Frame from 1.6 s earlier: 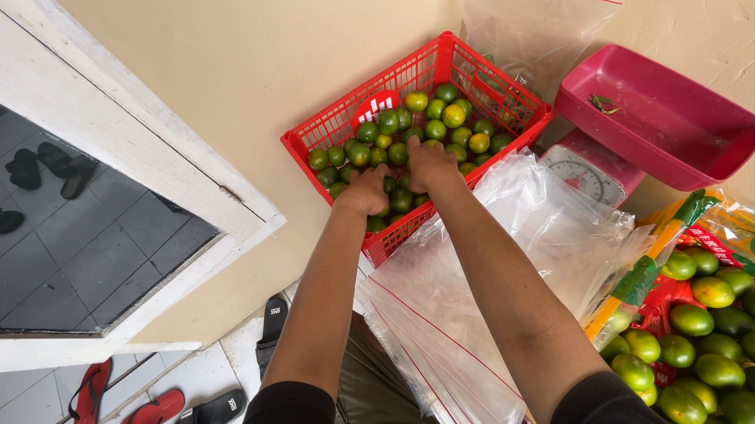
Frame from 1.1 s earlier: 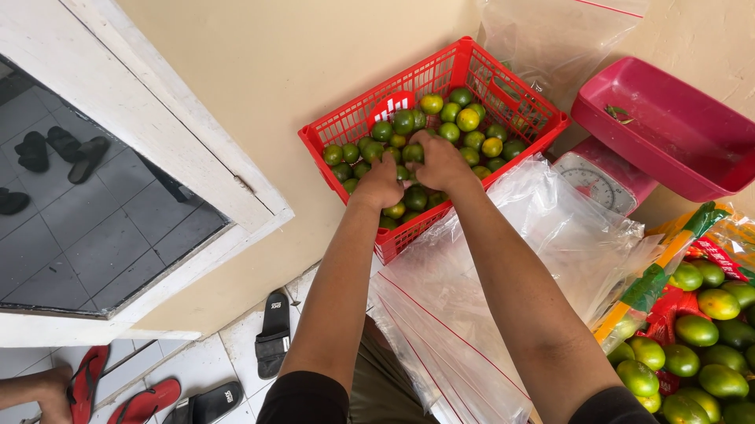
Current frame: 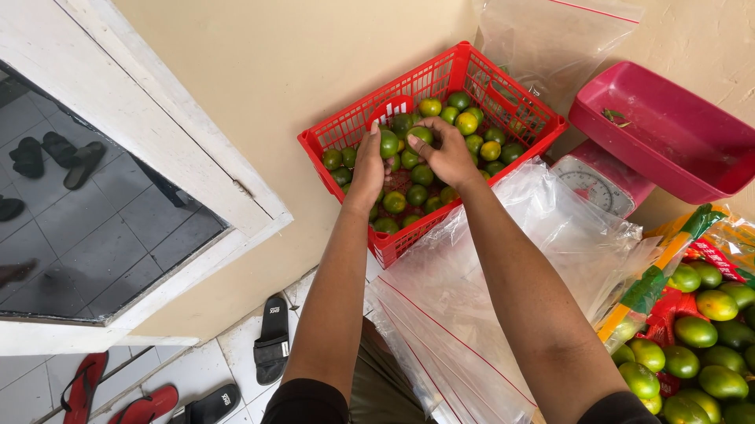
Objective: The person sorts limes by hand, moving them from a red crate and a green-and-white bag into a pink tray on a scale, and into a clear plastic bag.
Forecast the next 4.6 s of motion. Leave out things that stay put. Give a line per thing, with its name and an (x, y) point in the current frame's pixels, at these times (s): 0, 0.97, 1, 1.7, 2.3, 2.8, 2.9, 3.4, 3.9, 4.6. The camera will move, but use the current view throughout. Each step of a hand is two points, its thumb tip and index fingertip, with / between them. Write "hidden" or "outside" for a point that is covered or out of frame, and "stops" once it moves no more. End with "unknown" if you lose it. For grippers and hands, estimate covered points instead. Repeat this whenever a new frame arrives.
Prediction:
left hand: (373, 125)/(393, 134) (396, 133)/(391, 130) (397, 134)/(391, 129) (378, 132)/(388, 125) (393, 128)/(389, 119) (383, 132)/(396, 121) (381, 132)/(398, 122) (381, 135)/(397, 130) (397, 162)/(384, 157) (413, 163)/(400, 132)
right hand: (410, 133)/(413, 127) (423, 122)/(422, 120) (424, 123)/(422, 121) (412, 130)/(419, 120) (417, 123)/(419, 119) (430, 118)/(418, 117) (433, 116)/(416, 115) (441, 118)/(426, 118) (405, 143)/(419, 130) (409, 135)/(410, 127)

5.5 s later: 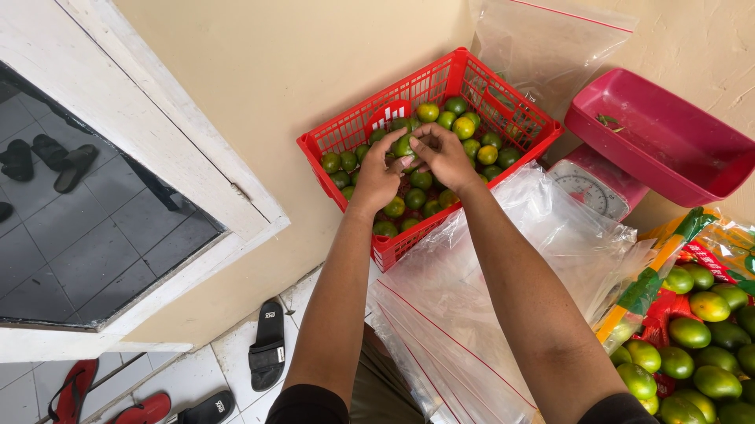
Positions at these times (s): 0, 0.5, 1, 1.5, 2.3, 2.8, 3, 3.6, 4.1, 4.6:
large green lime: (405, 146) (413, 142) (439, 129) (605, 62) (593, 103) (599, 99) (607, 97) (613, 100) stops
left hand: (403, 152)/(403, 126) (408, 153)/(403, 130) (431, 158)/(428, 122) (594, 110)/(596, 66) (592, 125)/(590, 123) (600, 122)/(599, 119) (589, 123)/(593, 112) (410, 144)/(406, 130) (382, 173)/(377, 151) (401, 149)/(389, 136)
right hand: (409, 137)/(411, 137) (410, 135)/(413, 132) (436, 125)/(442, 115) (603, 51)/(618, 54) (607, 93)/(611, 92) (624, 98)/(614, 89) (628, 88)/(619, 78) (458, 115)/(453, 101) (448, 178)/(459, 157) (419, 144)/(422, 130)

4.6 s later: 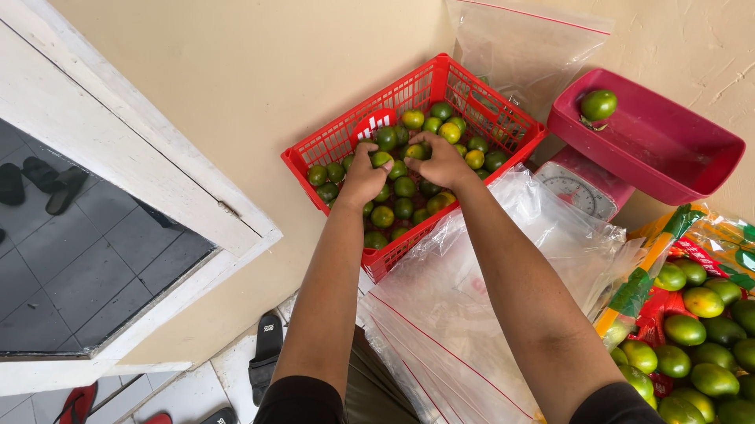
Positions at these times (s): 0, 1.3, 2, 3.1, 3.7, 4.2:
yellow-green lime: (415, 152) (426, 134) (427, 146) (428, 128) (420, 131) (417, 136)
bright green lime: hidden hidden hidden (397, 157) (390, 140) (384, 141)
left hand: (389, 163)/(377, 151) (400, 152)/(401, 145) (398, 181)/(397, 197) (398, 158)/(393, 149) (379, 130)/(390, 119) (388, 136)/(386, 125)
right hand: (407, 157)/(409, 142) (423, 122)/(418, 124) (424, 128)/(416, 140) (419, 130)/(435, 112) (416, 127)/(420, 118) (413, 131)/(414, 123)

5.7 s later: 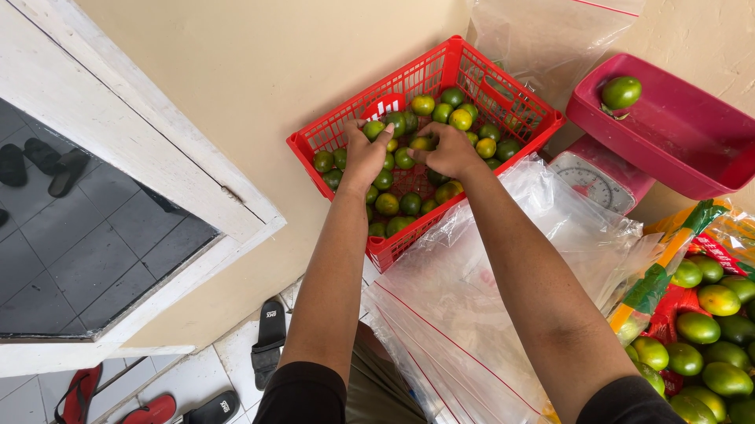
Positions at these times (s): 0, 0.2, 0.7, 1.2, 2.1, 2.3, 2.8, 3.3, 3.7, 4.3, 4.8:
yellow-green lime: (421, 144) (404, 180) stops
bright green lime: (374, 131) (373, 130) (379, 138) (379, 137) (394, 131) (396, 132) (391, 132) (392, 135) (393, 136) (388, 139) (386, 139)
green and yellow lime: (405, 158) (405, 158) (405, 158) (412, 146) (425, 123) (423, 123) (421, 124) (421, 125) (422, 125) hidden hidden
left hand: (393, 128)/(367, 124) (375, 119)/(374, 125) (364, 115)/(374, 125) (380, 126)/(375, 126) (386, 120)/(392, 115) (387, 119)/(394, 116) (396, 125)/(389, 120) (392, 128)/(398, 118) (390, 129)/(400, 119) (377, 132)/(395, 125) (386, 131)/(388, 126)
right hand: (409, 147)/(420, 135) (409, 155)/(412, 162) (432, 181)/(409, 150) (438, 177)/(423, 157) (419, 122)/(419, 109) (413, 124)/(412, 111) (408, 122)/(412, 109) (416, 118)/(415, 111) (424, 111)/(413, 110) (425, 140)/(426, 144) (421, 167)/(428, 144)

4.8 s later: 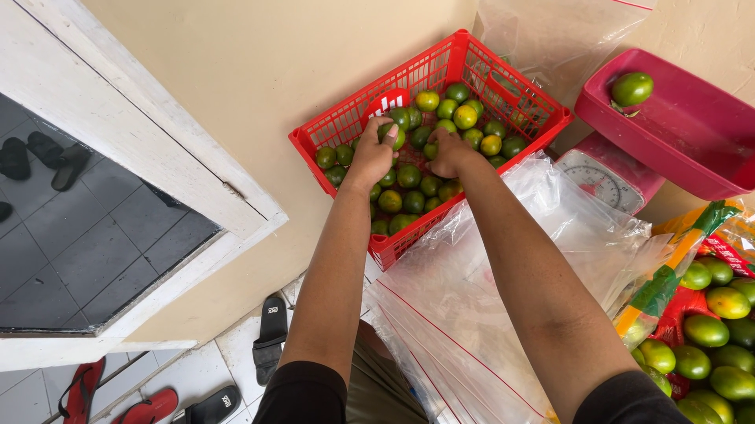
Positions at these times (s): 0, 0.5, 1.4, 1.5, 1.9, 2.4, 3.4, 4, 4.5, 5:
dark green lime: hidden (426, 160) (423, 131) (425, 130) (421, 130) (422, 129) stops
right hand: (426, 165)/(434, 141) (431, 169)/(423, 148) (412, 140)/(420, 114) (413, 140)/(420, 115) (408, 144)/(416, 121) (409, 140)/(417, 119) (416, 128)/(422, 108) (421, 123)/(421, 110) (415, 129)/(422, 116) (413, 129)/(420, 117)

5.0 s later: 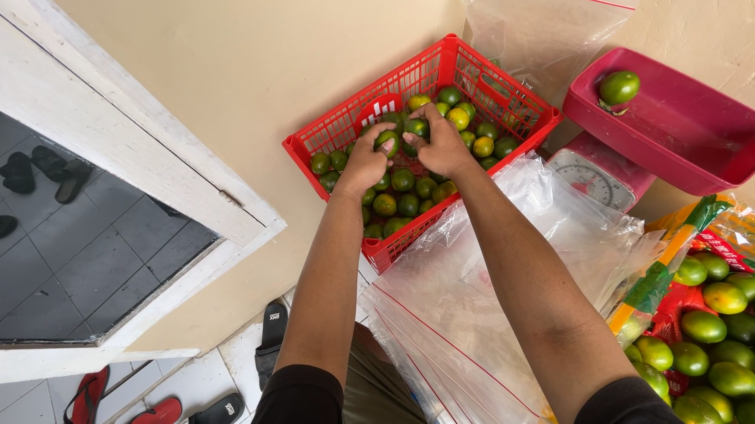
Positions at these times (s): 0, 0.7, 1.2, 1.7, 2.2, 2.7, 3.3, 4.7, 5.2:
yellow-green lime: (402, 179) (402, 179) (403, 173) (422, 123) (412, 131) (408, 134) (401, 135) stops
bright green lime: (387, 143) (373, 140) (374, 141) (385, 141) (394, 176) (396, 184) stops
dark green lime: (416, 130) (416, 162) stops
left hand: (389, 140)/(395, 127) (381, 140)/(372, 134) (374, 133)/(380, 126) (384, 130)/(391, 121) (403, 172)/(402, 167) (411, 163)/(404, 144) (404, 149)/(398, 129) (391, 130)/(397, 116) (399, 133)/(393, 118)
right hand: (404, 132)/(411, 121) (411, 160)/(402, 151) (396, 184)/(404, 164) (432, 118)/(417, 110) (398, 137)/(402, 122) (397, 139)/(403, 120) (403, 125)/(407, 123) (400, 131)/(403, 123) (402, 125)/(404, 127)

